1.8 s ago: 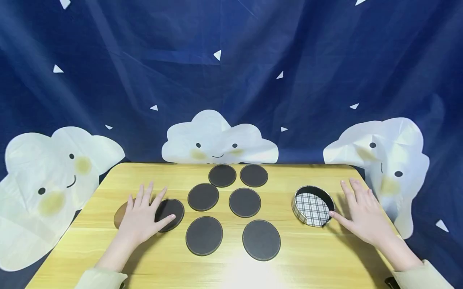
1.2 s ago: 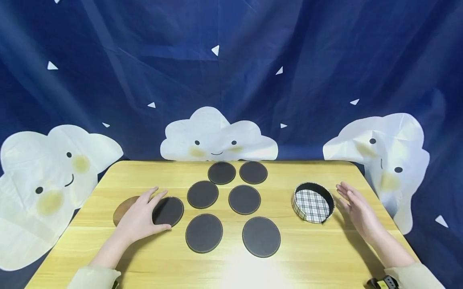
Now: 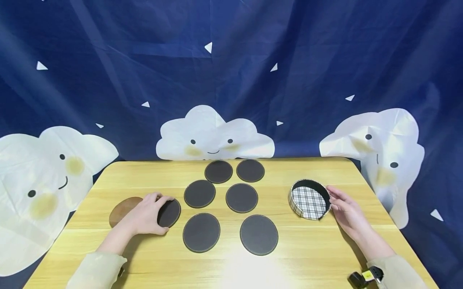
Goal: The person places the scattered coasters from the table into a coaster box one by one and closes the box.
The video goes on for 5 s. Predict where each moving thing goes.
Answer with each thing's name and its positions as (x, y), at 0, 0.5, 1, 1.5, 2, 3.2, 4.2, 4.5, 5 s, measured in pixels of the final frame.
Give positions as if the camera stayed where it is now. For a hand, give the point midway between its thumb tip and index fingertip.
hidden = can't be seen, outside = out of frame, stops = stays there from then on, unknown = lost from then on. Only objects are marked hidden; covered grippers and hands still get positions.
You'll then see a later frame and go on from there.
round black coaster: (166, 214) (170, 209) (192, 200) (229, 192) (266, 190) (317, 198) (312, 204) (310, 204) (308, 203)
left hand: (169, 215) (172, 211) (194, 201) (231, 194) (268, 194) (323, 204) (319, 209) (310, 205) (274, 205)

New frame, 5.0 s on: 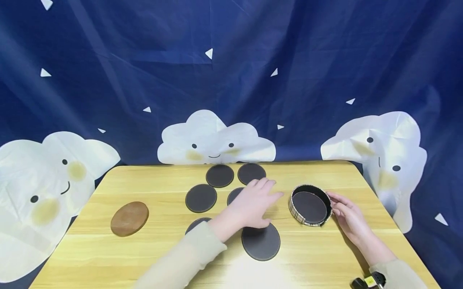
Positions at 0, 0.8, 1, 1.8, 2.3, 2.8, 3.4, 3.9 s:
round black coaster: (198, 227) (198, 227) (198, 227) (203, 237) (205, 232) (216, 222) (237, 210) (257, 203)
left hand: (276, 209) (222, 228) (218, 238) (214, 241) (215, 238) (229, 227) (249, 218) (268, 210)

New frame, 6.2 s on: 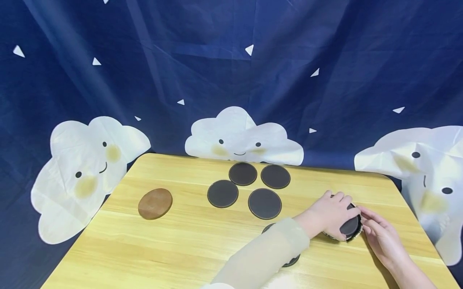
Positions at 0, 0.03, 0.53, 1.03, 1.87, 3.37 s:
left hand: (355, 228) (355, 228) (352, 226) (331, 214) (301, 240) (291, 257)

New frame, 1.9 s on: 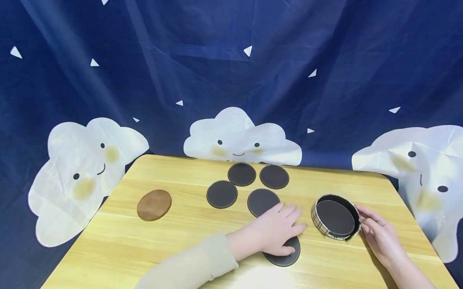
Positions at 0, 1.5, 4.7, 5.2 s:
round black coaster: (281, 246) (282, 244) (341, 218) (340, 219)
left hand: (300, 240) (291, 257) (354, 227) (353, 226)

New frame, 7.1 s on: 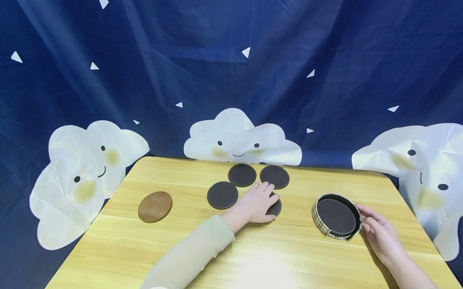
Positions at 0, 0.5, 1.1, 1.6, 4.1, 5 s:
round black coaster: (265, 205) (266, 204) (266, 204) (267, 204) (339, 214) (341, 216)
left hand: (276, 209) (277, 209) (276, 209) (277, 209) (352, 225) (353, 225)

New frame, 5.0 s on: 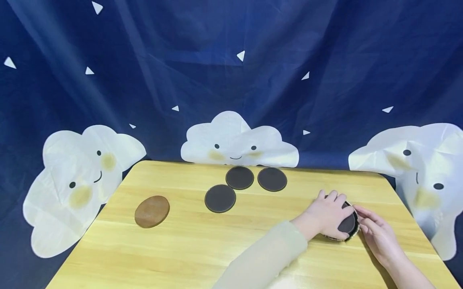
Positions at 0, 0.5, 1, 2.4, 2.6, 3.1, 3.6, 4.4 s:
left hand: (350, 226) (350, 226) (345, 218) (256, 188) (247, 189) (235, 195) stops

